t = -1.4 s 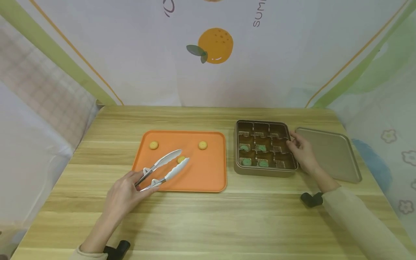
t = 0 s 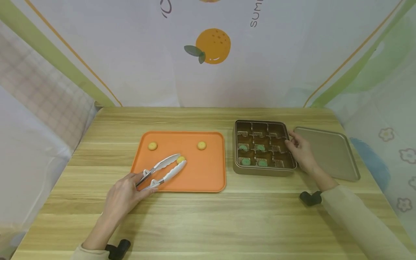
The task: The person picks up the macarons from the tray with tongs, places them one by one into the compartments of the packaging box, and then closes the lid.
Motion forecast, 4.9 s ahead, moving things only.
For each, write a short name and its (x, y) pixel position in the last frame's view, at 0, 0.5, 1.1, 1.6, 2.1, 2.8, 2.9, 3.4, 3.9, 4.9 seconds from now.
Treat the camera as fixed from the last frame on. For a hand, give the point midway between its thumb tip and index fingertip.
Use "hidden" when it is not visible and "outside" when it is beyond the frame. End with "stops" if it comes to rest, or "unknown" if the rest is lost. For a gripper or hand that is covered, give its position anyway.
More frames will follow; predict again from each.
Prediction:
white-tipped metal tongs: (150, 178) (152, 172) (185, 148) (213, 136) (221, 135) (220, 136) (218, 136) (187, 146) (147, 161) (124, 168)
yellow macaron: (181, 160) (184, 153) (216, 133) (241, 125) (247, 126) (245, 130) (245, 131) stops
left hand: (147, 185) (148, 183) (182, 158) (211, 143) (217, 144) (217, 145) (216, 144) (185, 157) (146, 172) (123, 176)

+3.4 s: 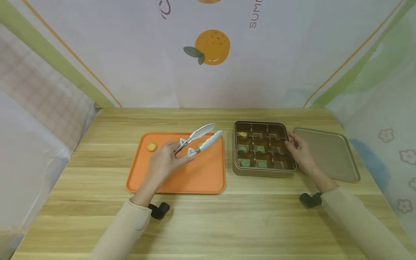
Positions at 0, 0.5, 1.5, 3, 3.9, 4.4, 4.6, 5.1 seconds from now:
white-tipped metal tongs: (187, 147) (146, 163) (123, 169) (126, 169) (155, 150) (196, 140) (208, 137) (232, 133)
yellow macaron: (152, 147) (152, 147) (152, 147) (153, 147) (185, 131) (227, 125) (238, 124) (259, 125)
left hand: (184, 158) (145, 173) (122, 177) (123, 179) (154, 158) (194, 149) (207, 146) (226, 144)

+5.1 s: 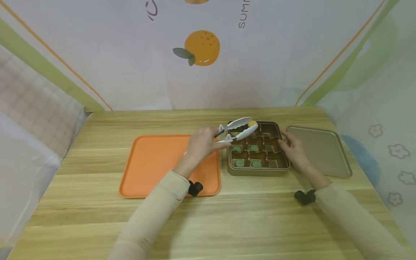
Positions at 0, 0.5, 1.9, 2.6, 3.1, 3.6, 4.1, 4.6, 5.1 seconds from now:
white-tipped metal tongs: (225, 134) (231, 134) (165, 160) (165, 162) (166, 162) (169, 156) (196, 140) (227, 133) (245, 133)
yellow macaron: (252, 124) (255, 127) (252, 135) stops
yellow macaron: (194, 148) (194, 148) (194, 148) (194, 148) (194, 148) (197, 141) (227, 127) (255, 124) (271, 126)
left hand: (219, 144) (224, 144) (162, 168) (161, 172) (162, 171) (164, 167) (193, 150) (224, 140) (241, 141)

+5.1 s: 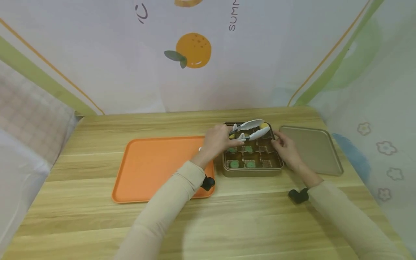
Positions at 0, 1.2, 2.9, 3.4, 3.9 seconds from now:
white-tipped metal tongs: (238, 134) (198, 135) (85, 184) stops
yellow macaron: (264, 126) (260, 135) stops
left hand: (234, 142) (198, 142) (80, 186) (112, 148) (261, 145)
right hand: (270, 136) (270, 136) (270, 136) (271, 134) (304, 133)

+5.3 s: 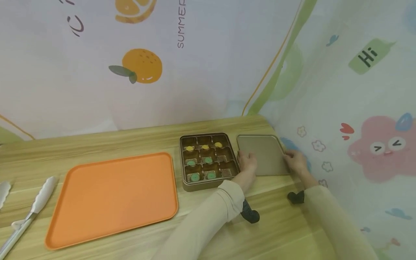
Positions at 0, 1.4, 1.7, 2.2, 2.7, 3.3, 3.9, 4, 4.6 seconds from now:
square metal box lid: (263, 155) (263, 144) (248, 143) (229, 133) (221, 135) (212, 143) (211, 149) (212, 149) (210, 152)
left hand: (242, 153) (240, 147) (222, 146) (198, 138) (183, 134) (175, 139) (178, 148) (179, 150) (180, 153)
right hand: (282, 154) (283, 147) (270, 141) (253, 134) (245, 133) (238, 140) (235, 147) (235, 148) (233, 151)

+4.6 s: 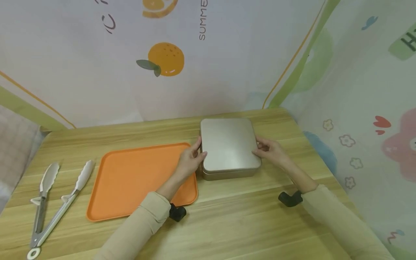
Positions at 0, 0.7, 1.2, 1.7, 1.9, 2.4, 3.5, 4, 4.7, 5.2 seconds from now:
left hand: (200, 145) (200, 146) (200, 146) (200, 146) (200, 146) (200, 147) (199, 147) (199, 147) (197, 139) (197, 133)
right hand: (252, 144) (250, 146) (249, 146) (249, 146) (249, 146) (249, 146) (249, 146) (250, 145) (249, 137) (245, 130)

